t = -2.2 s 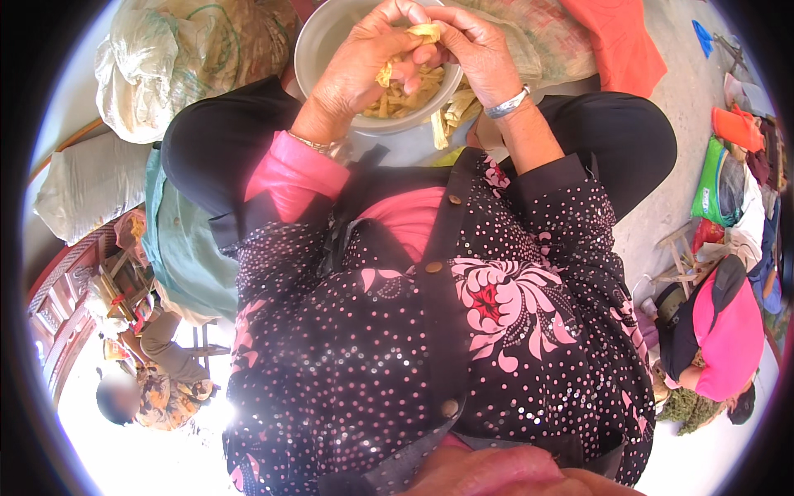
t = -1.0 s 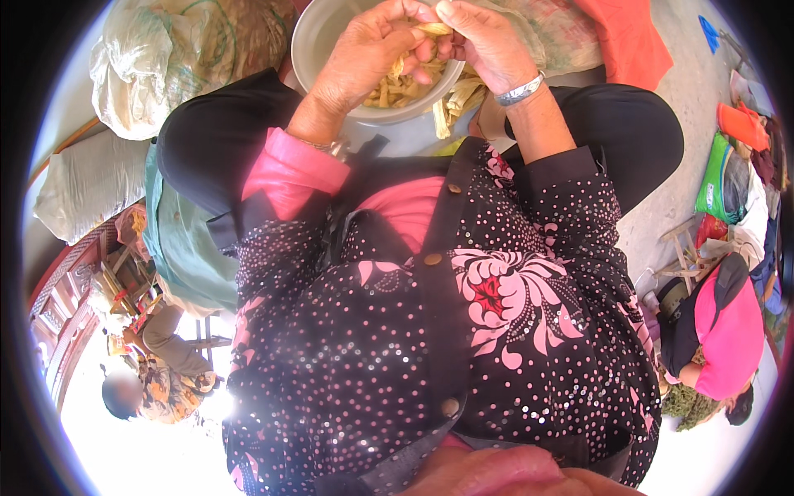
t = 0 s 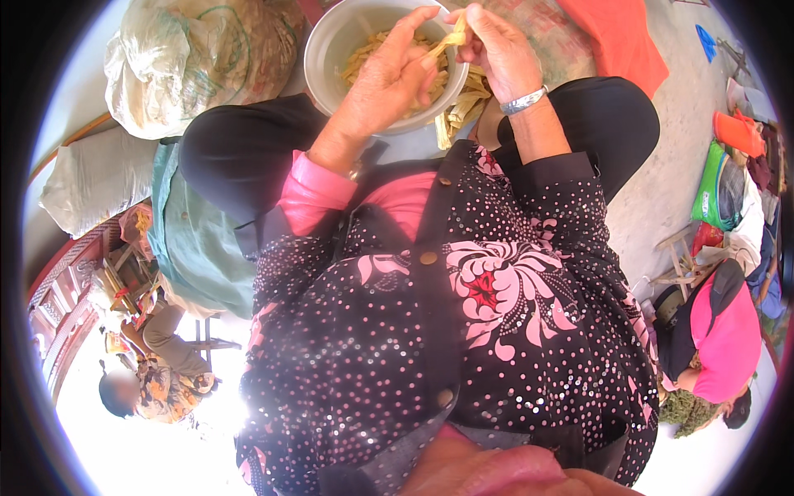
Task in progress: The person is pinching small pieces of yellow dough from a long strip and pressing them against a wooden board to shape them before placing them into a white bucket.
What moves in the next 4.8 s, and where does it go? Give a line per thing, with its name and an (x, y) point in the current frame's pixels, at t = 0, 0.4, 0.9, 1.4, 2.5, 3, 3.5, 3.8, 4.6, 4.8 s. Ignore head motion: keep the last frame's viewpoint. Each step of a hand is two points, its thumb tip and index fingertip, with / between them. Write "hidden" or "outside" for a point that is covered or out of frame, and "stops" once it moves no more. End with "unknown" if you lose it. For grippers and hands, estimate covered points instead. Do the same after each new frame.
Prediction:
short yellow dough strip: (452, 38) (452, 27) (428, 36) outside hidden hidden hidden hidden hidden hidden
long yellow dough strip: hidden hidden hidden hidden hidden hidden hidden hidden (484, 88) (490, 69)
left hand: (438, 58)/(437, 13) (418, 50)/(424, 21) (396, 57)/(409, 29) outside outside outside outside outside (467, 50)/(461, 50) (494, 71)/(492, 66)
right hand: (467, 11)/(448, 23) (425, 32)/(416, 41) (428, 25)/(430, 32) outside (490, 59)/(496, 74) (490, 126)/(480, 113) (489, 120)/(475, 100) (489, 116)/(478, 104) (505, 93)/(508, 88) (510, 78)/(509, 72)

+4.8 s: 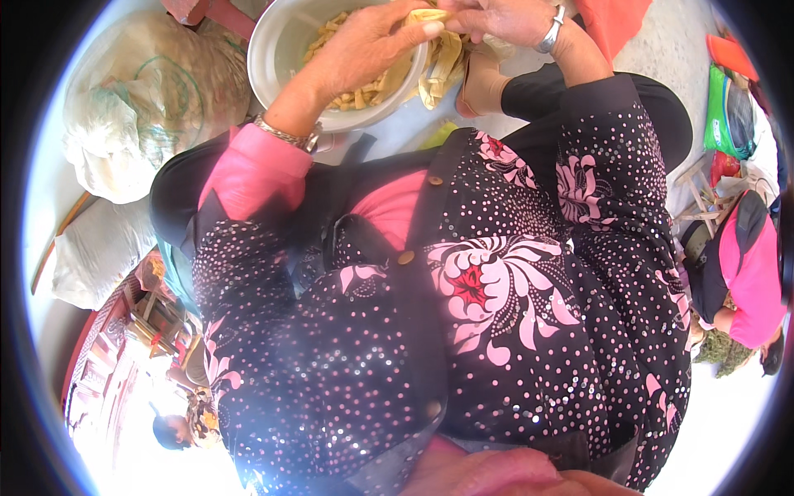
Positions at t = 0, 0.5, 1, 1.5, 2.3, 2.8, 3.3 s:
long yellow dough strip: (428, 20) (431, 16) (430, 24) (457, 58) (426, 74) (434, 79) (441, 77)
left hand: (430, 21)/(431, 17) outside/(409, 3) (435, 24)/(438, 54) (479, 103)/(470, 111) (468, 110)/(467, 100) (466, 113)/(464, 103) (478, 128)/(470, 118)
right hand: (455, 23)/(452, 17) (445, 18)/(446, 21) (451, 36)/(449, 15) (446, 56)/(452, 53) (448, 65)/(453, 66) (447, 25)/(467, 17) (430, 5)/(454, 20)

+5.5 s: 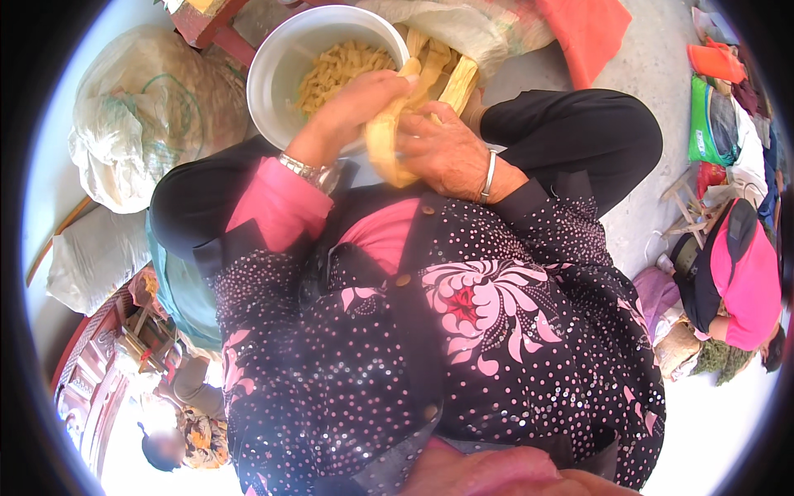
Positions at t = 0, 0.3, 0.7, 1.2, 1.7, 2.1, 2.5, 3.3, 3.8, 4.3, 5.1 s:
long yellow dough strip: (385, 134) (359, 103) (356, 49) (398, 32) (409, 58) (407, 65) (431, 45) (450, 25) (443, 13) (436, 19) outside
left hand: (412, 83)/(414, 85) (379, 32)/(396, 34) outside outside outside outside outside outside outside outside outside
right hand: (416, 168)/(404, 162) (414, 168)/(411, 163) (411, 81)/(412, 67) (421, 43)/(410, 30) (414, 26)/(416, 28) (447, 8)/(436, 14) outside outside outside outside (378, 50)/(361, 40)

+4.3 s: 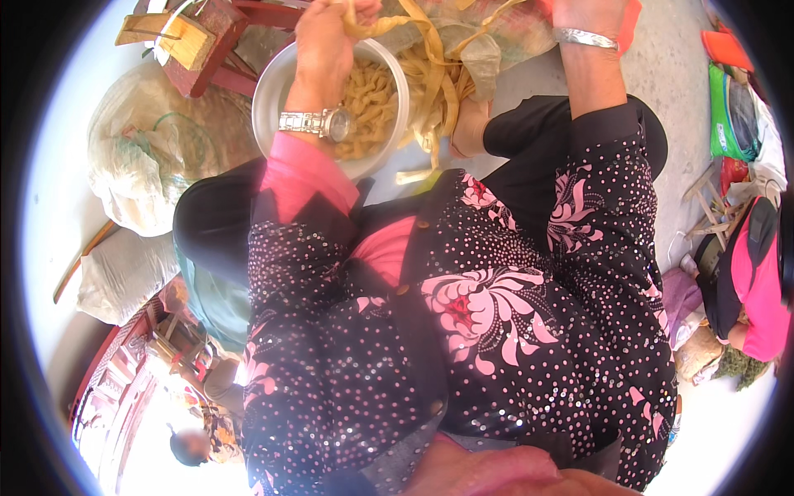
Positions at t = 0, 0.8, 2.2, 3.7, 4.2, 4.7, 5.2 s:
long yellow dough strip: (424, 30) (372, 16) (310, 20) (190, 51) (215, 78) (279, 54) (231, 54)
left hand: outside (330, 2)/(361, 3) (262, 10)/(287, 11) (190, 49)/(153, 9) (141, 69)/(203, 6) (94, 102)/(148, 38) (187, 56)/(231, 33)
right hand: outside (369, 71)/(355, 59) (350, 3)/(316, 34) (159, 13)/(175, 54) (172, 31)/(185, 30) outside (250, 50)/(256, 45)

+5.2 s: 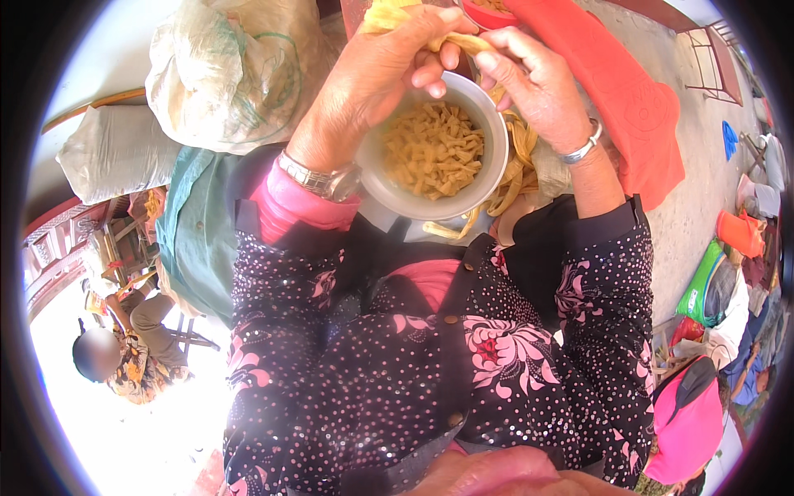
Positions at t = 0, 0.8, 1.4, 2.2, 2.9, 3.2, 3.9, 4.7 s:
long yellow dough strip: (462, 43) outside (475, 133) (465, 91) (469, 76) (472, 84) (472, 87) (455, 66)
left hand: (446, 12)/(471, 30) outside (474, 115)/(487, 140) (446, 72)/(454, 62) (458, 55)/(489, 39) (458, 79)/(492, 37) (490, 58)/(496, 49) (374, 4)/(443, 29)
right hand: (481, 57)/(472, 53) outside (385, 216)/(396, 209) (473, 62)/(468, 102) (499, 64)/(477, 85) (502, 63)/(479, 91) (500, 56)/(475, 73) (484, 85)/(488, 88)

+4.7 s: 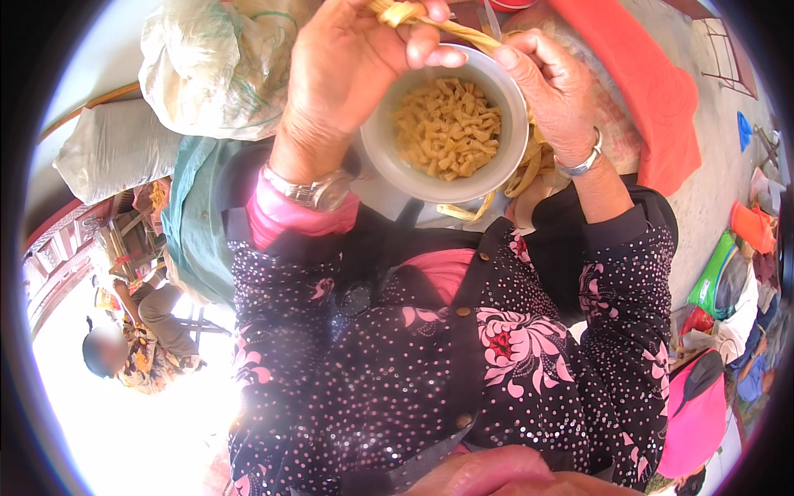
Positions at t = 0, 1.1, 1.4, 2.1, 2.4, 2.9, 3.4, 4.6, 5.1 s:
long yellow dough strip: (459, 32) (452, 56) (433, 26) outside (512, 131) (465, 66) (481, 99) (485, 73) (495, 96)
left hand: outside (430, 23)/(453, 39) outside/(376, 5) (386, 2)/(378, 32) (453, 96)/(465, 110) (485, 89)/(492, 88) (477, 76)/(483, 67) (510, 80)/(505, 58) (472, 39)/(517, 72)
right hand: (493, 54)/(497, 58) (463, 61)/(455, 65) (480, 39)/(480, 49) outside (381, 184)/(386, 172) (481, 73)/(483, 73) (495, 64)/(484, 87) (507, 76)/(487, 94) (527, 77)/(516, 61)

